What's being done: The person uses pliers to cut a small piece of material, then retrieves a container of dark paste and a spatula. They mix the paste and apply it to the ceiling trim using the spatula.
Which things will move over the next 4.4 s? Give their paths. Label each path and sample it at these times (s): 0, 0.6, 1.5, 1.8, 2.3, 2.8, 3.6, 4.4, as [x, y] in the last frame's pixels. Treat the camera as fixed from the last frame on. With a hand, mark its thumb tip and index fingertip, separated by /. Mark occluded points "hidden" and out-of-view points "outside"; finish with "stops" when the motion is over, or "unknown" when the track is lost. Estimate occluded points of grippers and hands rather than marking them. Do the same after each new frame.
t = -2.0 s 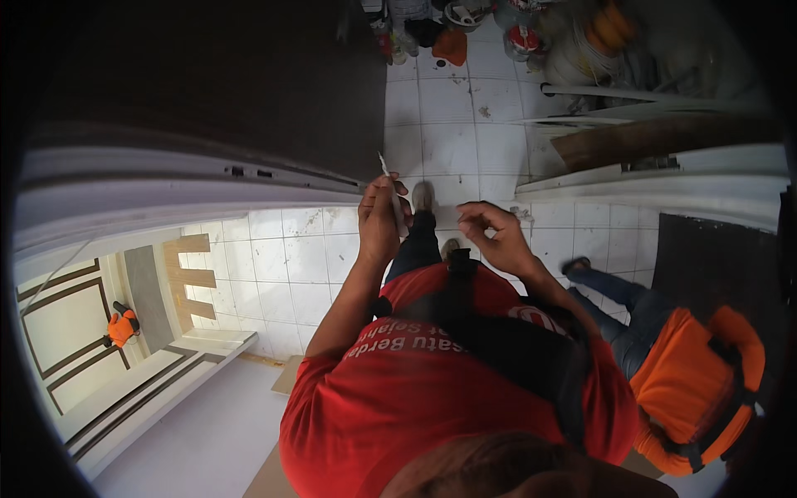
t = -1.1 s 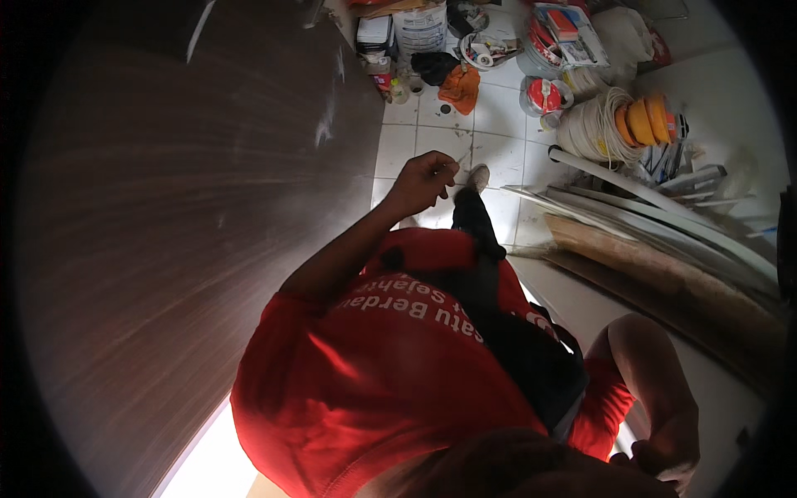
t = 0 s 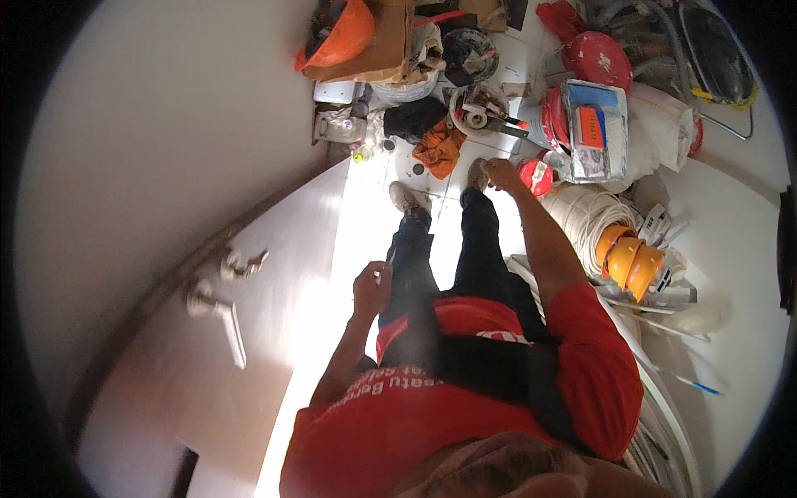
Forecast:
slim white plastic tool: hidden [396, 276] [403, 211] [413, 183] [421, 218] [389, 206] [484, 213] hidden
red-handled cutting pliers: [474, 110] [461, 111] [455, 157] [445, 175] [441, 185] [416, 161] [514, 120] [527, 176]
left hand: [388, 267]/[385, 267] [398, 277]/[396, 279] [401, 210]/[405, 205] [445, 170]/[439, 173] [442, 197]/[449, 189] [411, 182]/[418, 158] [510, 212]/[504, 192] [537, 221]/[524, 212]
right hand: [480, 166]/[483, 170] [453, 116]/[457, 117] [460, 168]/[456, 173] [463, 200]/[456, 195] [484, 220]/[458, 201] [505, 220]/[476, 190] [533, 191]/[516, 133] [552, 240]/[527, 196]

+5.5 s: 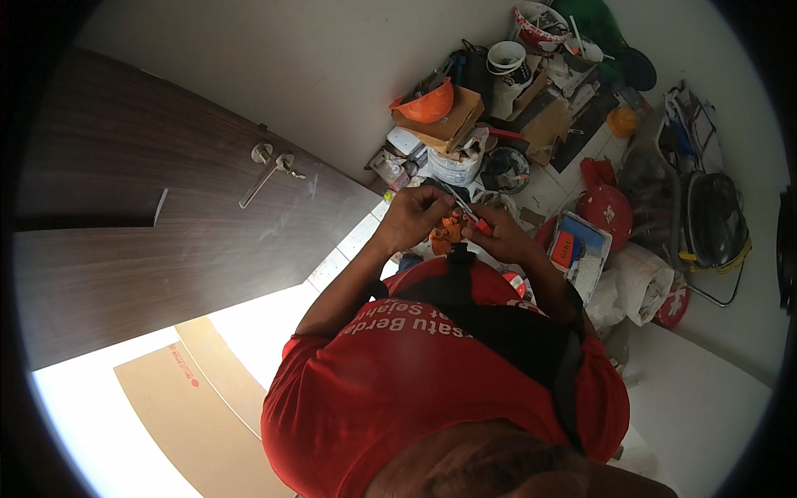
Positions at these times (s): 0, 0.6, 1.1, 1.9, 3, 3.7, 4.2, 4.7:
left hand: [452, 202]/[450, 209] [453, 207]/[457, 207] [446, 206]/[448, 208] [439, 204]/[437, 210] [443, 209]/[442, 210] [445, 221]/[444, 224] [450, 221]/[451, 225] [445, 219]/[445, 220]
right hand: [466, 233]/[460, 212] [467, 237]/[458, 214] [466, 237]/[457, 225] [459, 241]/[453, 217] [456, 234]/[451, 214] [458, 244]/[451, 227] [459, 242]/[450, 226] [458, 236]/[455, 221]

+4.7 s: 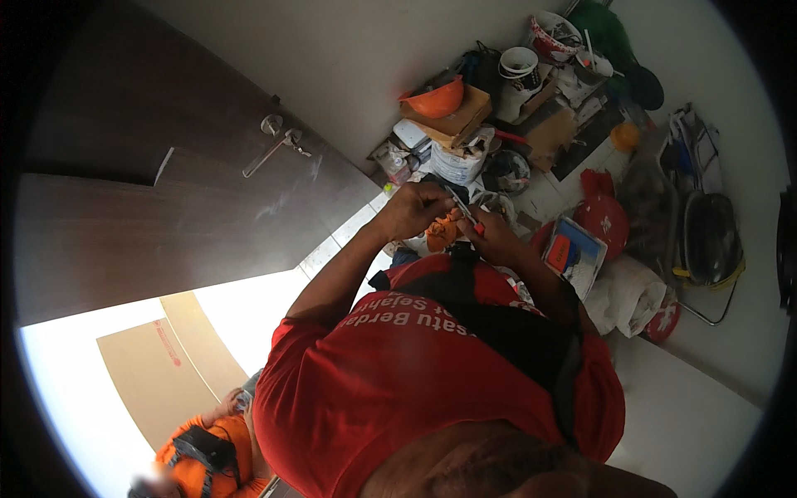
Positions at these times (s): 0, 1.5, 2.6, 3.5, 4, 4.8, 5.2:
slim white plastic tool: hidden [440, 201] [475, 225] [431, 145] [429, 181] [457, 198] [471, 208]
red-handled cutting pliers: [468, 215] [473, 209] [485, 247] [427, 174] [426, 217] [435, 236] [449, 241]
left hand: [450, 205]/[449, 206] [451, 202]/[449, 200] [482, 231]/[475, 228] [435, 151]/[432, 151] [429, 189]/[431, 189] [459, 213]/[461, 213] [470, 223]/[471, 222]
right hand: [461, 222]/[458, 210] [459, 227]/[459, 219] [482, 273]/[482, 261] [417, 182]/[420, 189] [410, 215]/[416, 211] [427, 222]/[412, 232] [440, 226]/[418, 236]

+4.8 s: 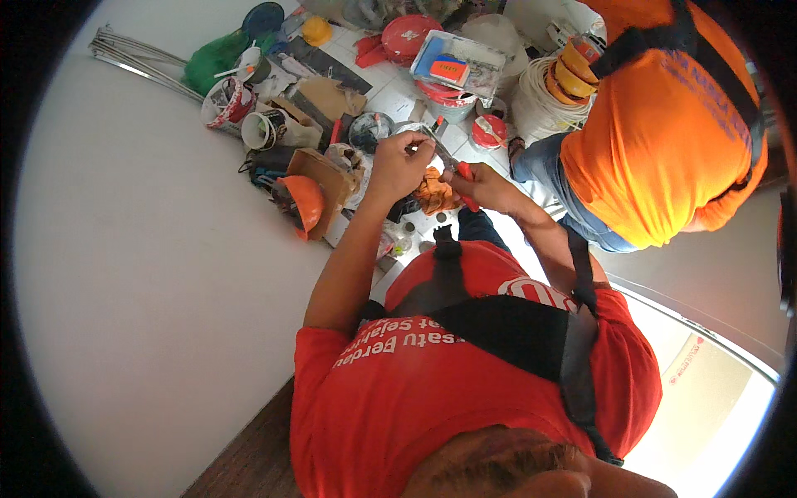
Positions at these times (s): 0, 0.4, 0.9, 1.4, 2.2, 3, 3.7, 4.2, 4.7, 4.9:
slim white plastic tool: [415, 148] [423, 132] [416, 136] [399, 174] [438, 146] [487, 175] [559, 186] [573, 196] hidden hidden
red-handled cutting pliers: [456, 168] [459, 151] [447, 150] [427, 156] [470, 182] [506, 200] [567, 213] [581, 221] [585, 225] [587, 227]
left hand: [430, 144]/[428, 145] [440, 131]/[438, 133] [430, 132]/[426, 130] [387, 126]/[393, 127] [440, 150]/[443, 144] [491, 182]/[488, 178] [566, 200]/[580, 188] [580, 215]/[591, 206] [584, 211]/[580, 209] [584, 211]/[579, 209]
right hand: [443, 175]/[453, 194] [447, 159]/[458, 185] [432, 157]/[442, 178] [454, 178]/[436, 179] [518, 187]/[440, 184] [491, 215]/[488, 205] [565, 229]/[548, 224] [581, 240]/[570, 236] [585, 241]/[571, 232] [589, 242]/[576, 239]

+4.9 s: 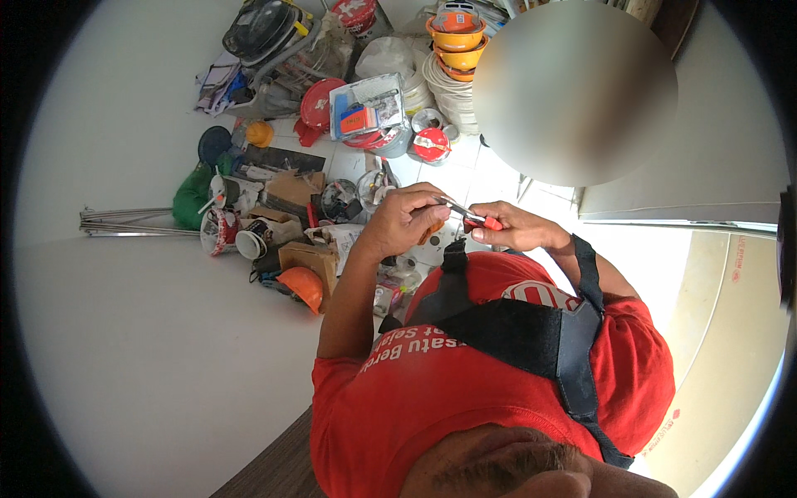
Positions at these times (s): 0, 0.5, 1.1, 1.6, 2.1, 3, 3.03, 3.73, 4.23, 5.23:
slim white plastic tool: hidden hidden hidden hidden hidden [433, 214] [431, 213] [431, 196] [434, 192] [409, 197]
red-handled cutting pliers: [472, 218] [471, 219] [467, 220] [465, 223] [462, 226] [463, 219] [462, 216] [476, 174] [477, 171] [463, 195]
left hand: [446, 211]/[446, 210] [441, 209]/[442, 209] [439, 211]/[441, 208] [437, 215]/[438, 215] [435, 219]/[438, 218] [430, 219]/[433, 203] [426, 216]/[427, 198] [425, 206]/[420, 182] [430, 205]/[431, 190] [373, 175]/[366, 148]
right hand: [473, 234]/[473, 233] [470, 236]/[459, 227] [468, 242]/[466, 233] [468, 243]/[467, 236] [466, 246]/[465, 239] [470, 237]/[460, 217] [470, 233]/[457, 209] [445, 195]/[441, 178] [443, 190]/[443, 182] [437, 214]/[436, 208]

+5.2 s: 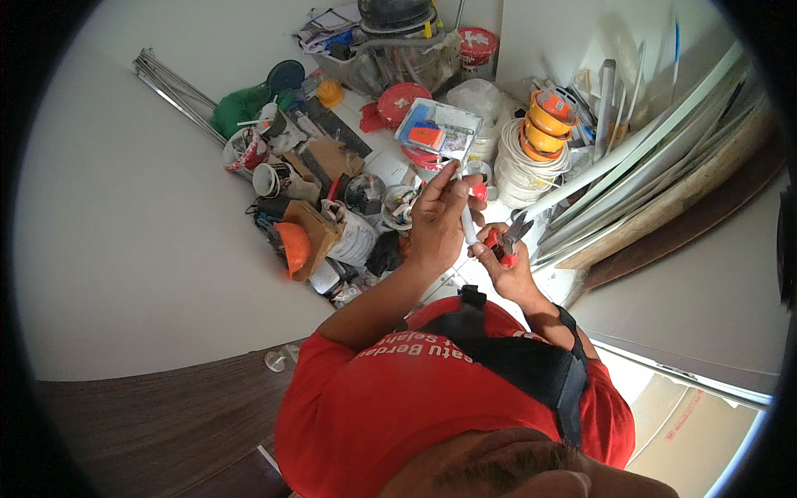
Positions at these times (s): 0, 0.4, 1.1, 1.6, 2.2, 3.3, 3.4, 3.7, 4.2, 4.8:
slim white plastic tool: [466, 220] [466, 217] [461, 223] [454, 224] [451, 230] [448, 215] stops
red-handled cutting pliers: [504, 244] [503, 241] [500, 247] [496, 261] [490, 273] [501, 241] [501, 239] [497, 233] [492, 238] [499, 248]
left hand: [456, 185]/[456, 161] [459, 187]/[463, 164] [451, 181]/[458, 162] [441, 180]/[455, 173] [436, 187]/[452, 177] [416, 168]/[435, 160] [416, 167]/[437, 159] [420, 166]/[442, 160] [430, 169]/[448, 167] [429, 171]/[449, 169]
right hand: [476, 247]/[478, 242] [478, 249]/[474, 236] [475, 263]/[468, 240] [474, 281]/[463, 244] [476, 293]/[461, 253] [469, 251]/[474, 242] [464, 249]/[471, 242] [466, 244]/[470, 237] [470, 261]/[460, 240] [471, 264]/[463, 239]

